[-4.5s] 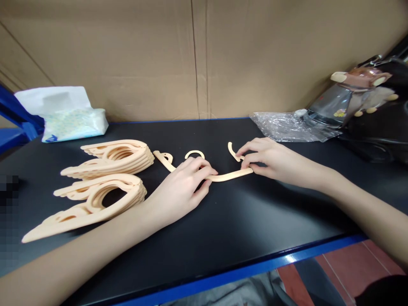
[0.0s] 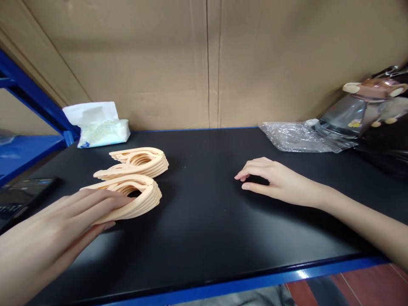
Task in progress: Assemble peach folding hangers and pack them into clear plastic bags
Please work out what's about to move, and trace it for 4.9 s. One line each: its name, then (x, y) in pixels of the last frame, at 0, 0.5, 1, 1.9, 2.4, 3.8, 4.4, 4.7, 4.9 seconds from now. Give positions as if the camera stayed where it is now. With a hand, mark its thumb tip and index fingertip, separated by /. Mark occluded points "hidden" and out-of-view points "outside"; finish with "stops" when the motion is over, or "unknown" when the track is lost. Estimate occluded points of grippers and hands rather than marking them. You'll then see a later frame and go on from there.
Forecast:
clear plastic bag: (302, 137) (302, 137) (302, 137) (295, 136) (262, 167) (251, 183) (252, 188) (255, 195) (255, 198)
right hand: (243, 187)/(238, 183) (244, 191)/(236, 185) (248, 175)/(242, 170) (306, 127)/(300, 121) (233, 237)/(227, 198) (248, 185)/(233, 167) (246, 208)/(225, 178) (243, 218)/(220, 186) (244, 217)/(220, 187)

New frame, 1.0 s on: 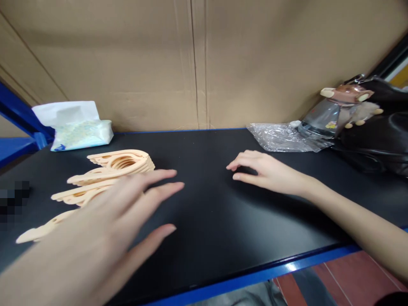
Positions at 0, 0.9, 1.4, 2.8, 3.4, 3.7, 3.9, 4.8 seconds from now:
clear plastic bag: (285, 138) (279, 137) (243, 168) (235, 184) (236, 189) (238, 196) (238, 199) (227, 194)
left hand: (165, 225)/(179, 186) (219, 193)/(218, 176) (211, 173)/(216, 160) (221, 212)/(208, 171) (224, 222)/(211, 172) (226, 224)/(218, 171) (226, 222)/(218, 171) (212, 191)/(203, 168)
right hand: (234, 176)/(229, 171) (289, 129)/(283, 123) (216, 239)/(212, 200) (234, 186)/(220, 169) (232, 209)/(212, 180) (229, 219)/(207, 188) (230, 218)/(206, 189) (259, 153)/(258, 161)

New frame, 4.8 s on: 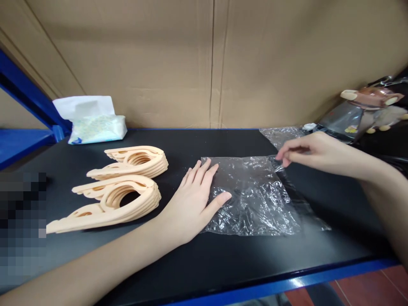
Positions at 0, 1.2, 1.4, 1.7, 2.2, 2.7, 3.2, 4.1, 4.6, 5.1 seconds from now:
peach folding hanger: (113, 194) (113, 194) (113, 194) (113, 194) (113, 194) (108, 206) (151, 210) (226, 139) (222, 139) (222, 138)
stack of peach folding hangers: (117, 203) (117, 203) (117, 203) (117, 203) (100, 212) (113, 214) (151, 218) (226, 143) (223, 143) (222, 142)
clear plastic bag: (249, 196) (249, 213) (249, 213) (249, 213) (249, 213) (261, 233) (280, 247) (240, 202) (232, 194) (227, 192)
left hand: (230, 192)/(217, 167) (233, 202)/(219, 174) (233, 203)/(219, 174) (228, 204)/(218, 171) (233, 213)/(223, 177) (267, 281)/(260, 212) outside/(264, 232) (244, 215)/(229, 200) (222, 203)/(222, 191) (215, 192)/(217, 181)
right hand: (279, 155)/(275, 163) (118, 173)/(112, 145) (113, 169)/(107, 143) (74, 245)/(100, 188) (114, 234)/(118, 204) (142, 214)/(146, 208) (186, 210)/(190, 207) (239, 155)/(235, 145) (224, 156)/(216, 127) (219, 151)/(220, 127)

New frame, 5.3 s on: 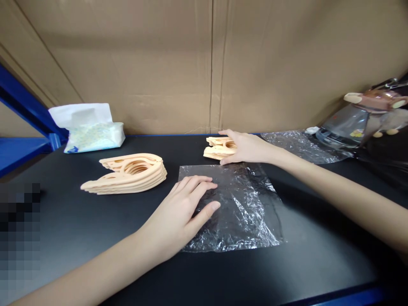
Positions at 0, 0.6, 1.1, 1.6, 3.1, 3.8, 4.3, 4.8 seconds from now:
peach folding hanger: (221, 144) (221, 143) (223, 140) (223, 138) (261, 182) (232, 177) (220, 178) (209, 179)
left hand: (216, 202)/(218, 189) (217, 206)/(219, 191) (217, 207)/(218, 191) (215, 203)/(216, 189) (213, 200)/(205, 175) (216, 203)/(209, 177) stops
right hand: (220, 163)/(219, 133) (219, 160)/(221, 133) (216, 152)/(224, 130) (216, 151)/(222, 128) (268, 199)/(258, 163) (252, 186)/(249, 163) (247, 187)/(242, 162) (249, 192)/(234, 164)

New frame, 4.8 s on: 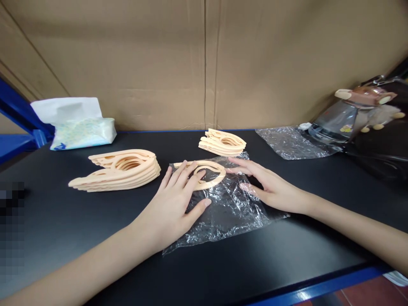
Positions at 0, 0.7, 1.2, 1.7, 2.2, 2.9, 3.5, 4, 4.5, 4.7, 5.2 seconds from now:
clear plastic bag: (217, 204) (216, 204) (215, 207) (215, 206) (218, 215) stops
peach folding hanger: (224, 139) (224, 139) (224, 139) (224, 139) (222, 139) (272, 157) (271, 199) (241, 209) (218, 217) (209, 220) (206, 221)
left hand: (209, 197)/(206, 172) (209, 194)/(200, 161) (207, 193)/(206, 168) (204, 190)/(207, 168) (207, 194)/(211, 170) (203, 192)/(212, 169) (204, 191)/(212, 170) (214, 247)/(221, 177) (217, 255)/(223, 183) stops
right hand: (242, 186)/(227, 159) (246, 182)/(227, 162) (244, 189)/(224, 167) (252, 168)/(237, 156) (223, 151)/(225, 126) (278, 171)/(271, 128) (284, 212)/(256, 167) (268, 215)/(246, 168) (251, 214)/(232, 177) (258, 214)/(235, 197) (263, 159)/(251, 147)

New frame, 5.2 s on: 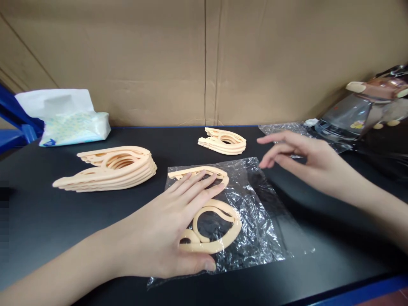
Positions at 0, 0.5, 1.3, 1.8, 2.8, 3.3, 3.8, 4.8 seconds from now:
peach folding hanger: (205, 178) (205, 178) (205, 178) (205, 178) (205, 178) (202, 185) (199, 190) (198, 192)
clear plastic bag: (221, 219) (220, 221) (220, 221) (219, 220) (219, 217) (215, 217) (211, 221) (213, 225)
peach folding hanger: (224, 138) (220, 139) (291, 182) (260, 182) (214, 179) (205, 181) (200, 184) (200, 186)
left hand: (215, 265)/(225, 185) (215, 221)/(220, 178) (213, 216)/(212, 176) (210, 217)/(213, 175) (217, 223)/(218, 177) (209, 199)/(204, 164) (206, 203)/(206, 168) (208, 208)/(209, 170)
right hand: (269, 159)/(255, 145) (217, 150)/(216, 126) (295, 195)/(272, 156) (266, 198)/(248, 160) (236, 188)/(234, 155) (242, 191)/(232, 162) (245, 203)/(227, 175) (252, 164)/(242, 148)

